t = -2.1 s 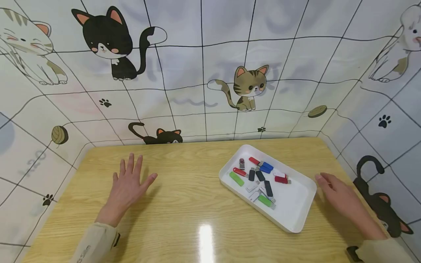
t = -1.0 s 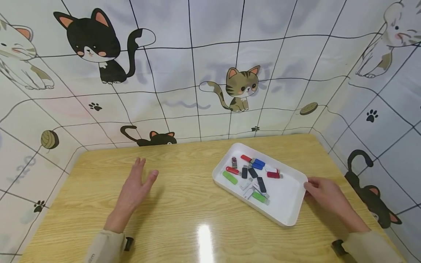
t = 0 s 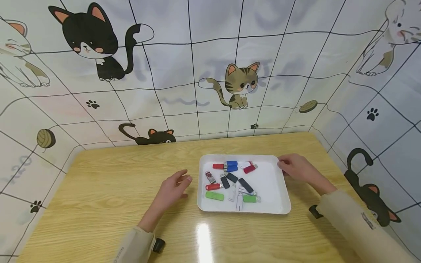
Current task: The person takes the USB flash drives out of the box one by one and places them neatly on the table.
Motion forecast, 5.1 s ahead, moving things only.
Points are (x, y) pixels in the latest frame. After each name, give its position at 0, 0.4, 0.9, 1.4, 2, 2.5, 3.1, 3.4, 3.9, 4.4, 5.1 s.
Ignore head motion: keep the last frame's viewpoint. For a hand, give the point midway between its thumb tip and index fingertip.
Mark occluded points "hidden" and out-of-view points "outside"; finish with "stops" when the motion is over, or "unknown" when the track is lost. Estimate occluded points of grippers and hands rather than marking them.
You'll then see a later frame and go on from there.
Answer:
white plastic tray: (243, 184) (235, 179) (235, 179) (234, 180) (233, 179) (233, 179) (234, 179) (233, 179) (233, 179) (230, 181) (228, 183)
long black USB drive: (246, 186) (246, 186) (246, 186) (246, 186) (234, 181) (232, 179) (247, 172) (267, 168) (280, 168) (278, 168) (276, 168)
right hand: (280, 163) (267, 156) (265, 156) (251, 154) (236, 178) (235, 180) (249, 172) (268, 167) (281, 164) (279, 169) (279, 169)

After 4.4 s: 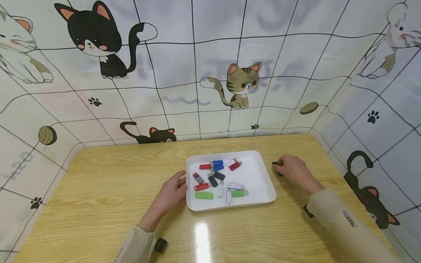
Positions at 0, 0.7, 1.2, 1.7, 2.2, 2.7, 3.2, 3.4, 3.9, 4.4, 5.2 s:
right hand: (279, 169) (279, 170) (280, 163) (268, 161) (251, 170) (235, 182) (232, 188) (234, 187) (236, 188) (242, 186) (240, 184)

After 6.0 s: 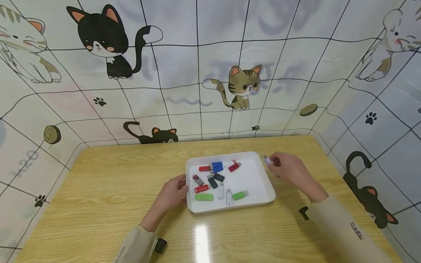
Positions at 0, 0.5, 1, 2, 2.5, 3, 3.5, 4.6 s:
white USB drive: (268, 160) (285, 162) (285, 166) stops
green USB drive: (240, 195) (240, 195) (240, 195) (240, 195) (240, 195) (238, 194) (240, 190) (245, 186)
right hand: (272, 164) (287, 165) (286, 169) (285, 163) (253, 181) (242, 195) (243, 191) (246, 189)

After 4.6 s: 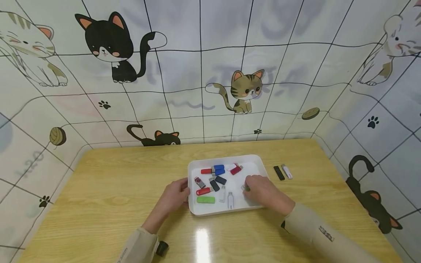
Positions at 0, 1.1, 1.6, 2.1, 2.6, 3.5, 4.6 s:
green USB drive: (247, 188) (295, 172) stops
white USB drive: (231, 200) (231, 200) (231, 200) (231, 200) (231, 200) (231, 200) (233, 191)
right hand: (248, 191) (295, 166) (295, 168) (295, 170) (295, 163) (242, 190) (237, 193)

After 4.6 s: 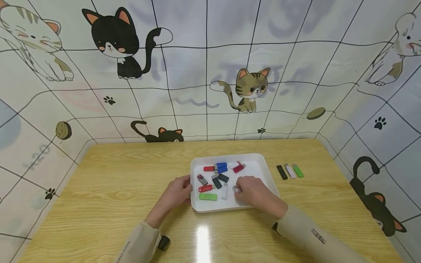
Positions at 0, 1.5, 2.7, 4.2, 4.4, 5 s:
white USB drive: (236, 190) (297, 164) (305, 170) stops
right hand: (240, 192) (297, 165) (306, 168) (223, 165) (222, 168) (223, 175)

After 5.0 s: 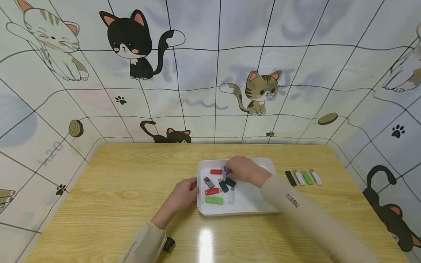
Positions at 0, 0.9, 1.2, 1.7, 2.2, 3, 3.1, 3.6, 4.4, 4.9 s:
blue USB drive: (227, 173) (230, 171) (234, 169) (247, 166) (268, 163) (308, 162) (313, 163) (324, 173) (324, 178) (324, 178)
right hand: (231, 178) (232, 178) (234, 174) (248, 170) (270, 168) (308, 165) (313, 165) (324, 170) (327, 176) (328, 174)

